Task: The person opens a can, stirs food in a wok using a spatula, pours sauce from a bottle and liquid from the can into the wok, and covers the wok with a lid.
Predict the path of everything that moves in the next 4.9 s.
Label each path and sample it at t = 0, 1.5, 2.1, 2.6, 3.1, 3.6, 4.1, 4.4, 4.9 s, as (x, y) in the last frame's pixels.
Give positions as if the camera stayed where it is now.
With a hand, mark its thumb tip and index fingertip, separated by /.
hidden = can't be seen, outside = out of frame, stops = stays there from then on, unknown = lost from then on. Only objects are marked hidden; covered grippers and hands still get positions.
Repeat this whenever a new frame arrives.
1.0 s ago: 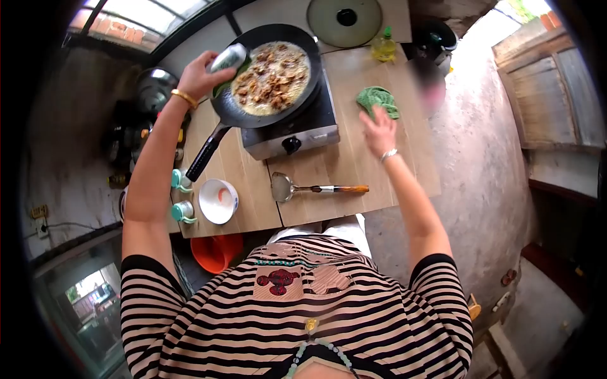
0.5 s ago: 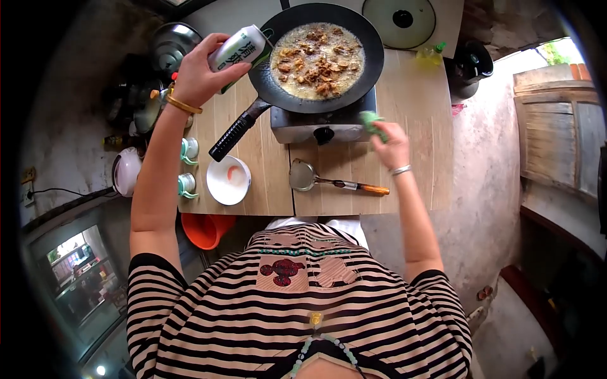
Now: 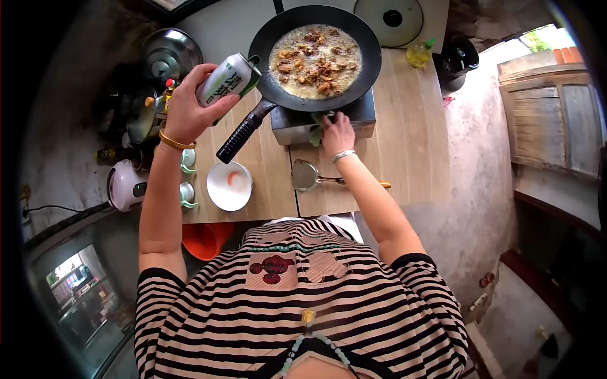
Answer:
green and silver beer can: (228, 81) (192, 238) (212, 258) (219, 271) (230, 286) (233, 279) (239, 275) (243, 279) (239, 282)
green cloth: (318, 129) (396, 122) stops
glass lid with black knob: (390, 17) (388, 16) (392, 3) (322, 29) (311, 59) stops
left hand: (235, 100)/(223, 71) (202, 247)/(174, 243) (222, 263)/(198, 261) (227, 273)/(206, 271) (236, 287)/(219, 287) (241, 281)/(223, 280) (247, 276)/(229, 276) (250, 280)/(234, 281) (244, 283)/(231, 283)
right hand: (324, 122)/(325, 121) (386, 16)/(400, 19) (395, 3)/(406, 0) (324, 21)/(321, 6) (307, 56)/(304, 45) (291, 58)/(286, 41) (315, 151)/(325, 158) (319, 136)/(321, 146) (321, 133)/(322, 141)

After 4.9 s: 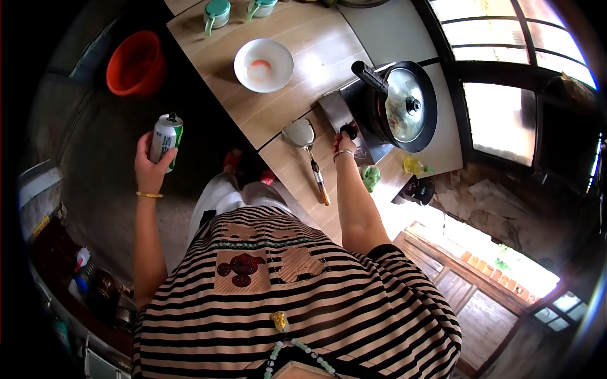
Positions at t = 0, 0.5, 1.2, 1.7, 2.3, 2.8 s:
green and silver beer can: (166, 141) (166, 141) (166, 144) (174, 141) (209, 175) (212, 221)
left hand: (171, 149)/(155, 132) (172, 149)/(155, 133) (171, 152)/(156, 136) (182, 154)/(163, 130) (215, 190)/(199, 164) (221, 231)/(203, 216)
right hand: (343, 130)/(337, 135) (342, 131)/(338, 135) (344, 131)/(340, 136) (330, 136)/(325, 143) (319, 140)/(317, 144) (330, 137)/(341, 133)

